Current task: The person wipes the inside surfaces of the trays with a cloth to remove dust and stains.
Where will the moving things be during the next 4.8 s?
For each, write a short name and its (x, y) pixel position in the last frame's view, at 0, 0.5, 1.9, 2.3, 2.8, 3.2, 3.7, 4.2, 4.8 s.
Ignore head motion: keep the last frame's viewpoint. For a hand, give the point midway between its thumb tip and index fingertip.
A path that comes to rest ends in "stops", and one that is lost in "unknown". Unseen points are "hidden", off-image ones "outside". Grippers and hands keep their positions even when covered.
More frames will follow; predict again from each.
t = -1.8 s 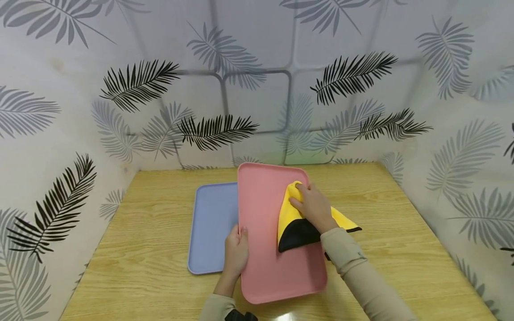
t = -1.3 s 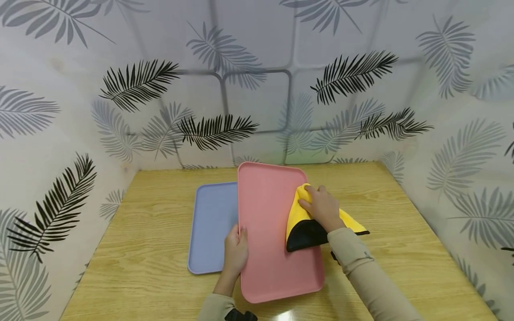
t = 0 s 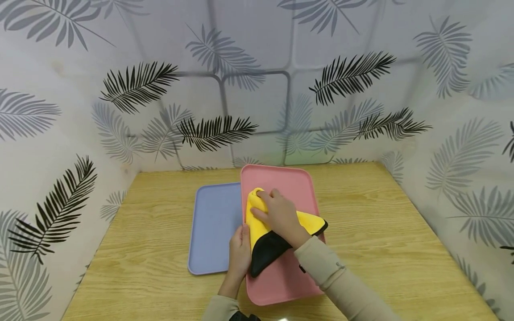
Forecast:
pink tray: (282, 230) (282, 230) (275, 227) (272, 227) (272, 227) (272, 225) (275, 226) (277, 228) (273, 226)
yellow and black cloth: (271, 232) (268, 233) (301, 226) (310, 226) (304, 230) (287, 233) (268, 239) (265, 242) (274, 240)
right hand: (257, 198) (252, 200) (287, 197) (296, 197) (289, 200) (273, 201) (254, 206) (248, 209) (258, 207)

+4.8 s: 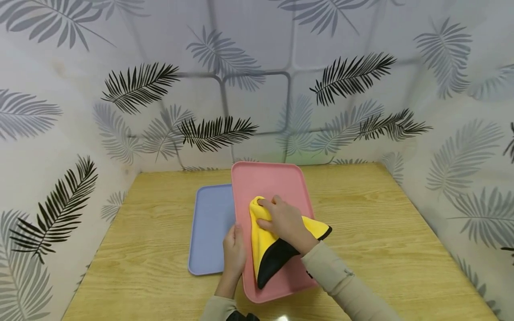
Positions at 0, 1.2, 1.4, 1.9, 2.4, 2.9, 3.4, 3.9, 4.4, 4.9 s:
pink tray: (274, 226) (264, 223) (264, 223) (265, 223) (267, 224) (269, 225) (267, 224) (262, 223) (258, 221) (258, 222)
yellow and black cloth: (275, 241) (308, 238) (305, 239) (283, 245) (262, 253) (260, 254) (270, 251) (293, 244) (304, 242) (295, 245)
left hand: (246, 220) (236, 219) (237, 219) (239, 218) (242, 219) (243, 218) (240, 220) (235, 220) (233, 217) (232, 216)
right hand: (259, 208) (291, 207) (287, 208) (265, 212) (247, 216) (244, 220) (256, 216) (278, 211) (290, 210) (282, 212)

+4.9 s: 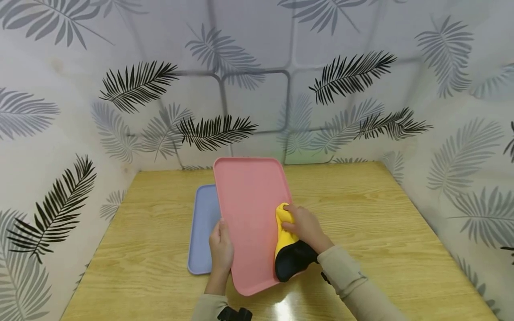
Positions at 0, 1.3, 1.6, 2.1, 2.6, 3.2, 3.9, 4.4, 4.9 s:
yellow and black cloth: (294, 244) (254, 262) (254, 262) (265, 257) (285, 247) (298, 247) (283, 254) (269, 258) (255, 270)
right hand: (282, 211) (240, 220) (240, 223) (252, 220) (273, 214) (285, 215) (268, 220) (255, 224) (240, 229)

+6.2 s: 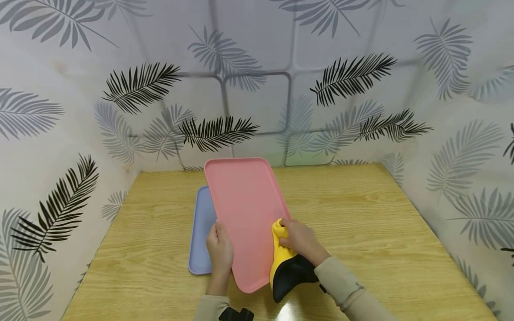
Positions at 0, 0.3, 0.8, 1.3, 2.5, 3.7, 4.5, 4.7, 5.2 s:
pink tray: (251, 220) (250, 219) (250, 220) (252, 220) (253, 221) (250, 221) (254, 216) (257, 214) (267, 214)
yellow and black cloth: (290, 261) (300, 261) (292, 262) (270, 269) (255, 278) (295, 272) (306, 264) (310, 257) (313, 252)
left hand: (228, 221) (226, 221) (227, 219) (228, 219) (230, 221) (227, 220) (229, 210) (233, 208) (245, 205)
right hand: (280, 227) (288, 227) (277, 231) (256, 237) (243, 247) (286, 241) (297, 230) (302, 223) (305, 218)

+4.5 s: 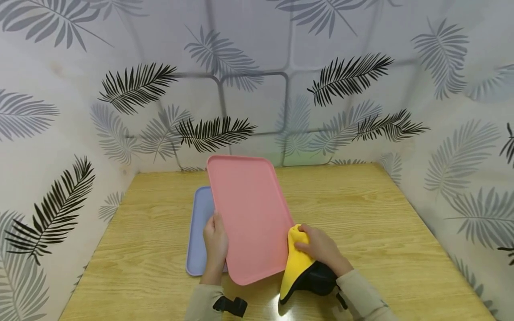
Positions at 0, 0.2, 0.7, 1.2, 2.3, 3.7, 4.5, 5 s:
pink tray: (251, 217) (255, 215) (265, 214) (276, 217) (287, 220) (294, 223) (301, 224) (300, 224)
yellow and black cloth: (304, 265) (308, 257) (311, 253) (308, 256) (310, 259) (309, 267) (310, 268) (338, 260)
left hand: (227, 211) (231, 209) (243, 205) (252, 206) (261, 208) (267, 212) (269, 206) (268, 207)
right hand: (295, 231) (300, 223) (303, 218) (300, 220) (300, 223) (297, 228) (298, 229) (328, 225)

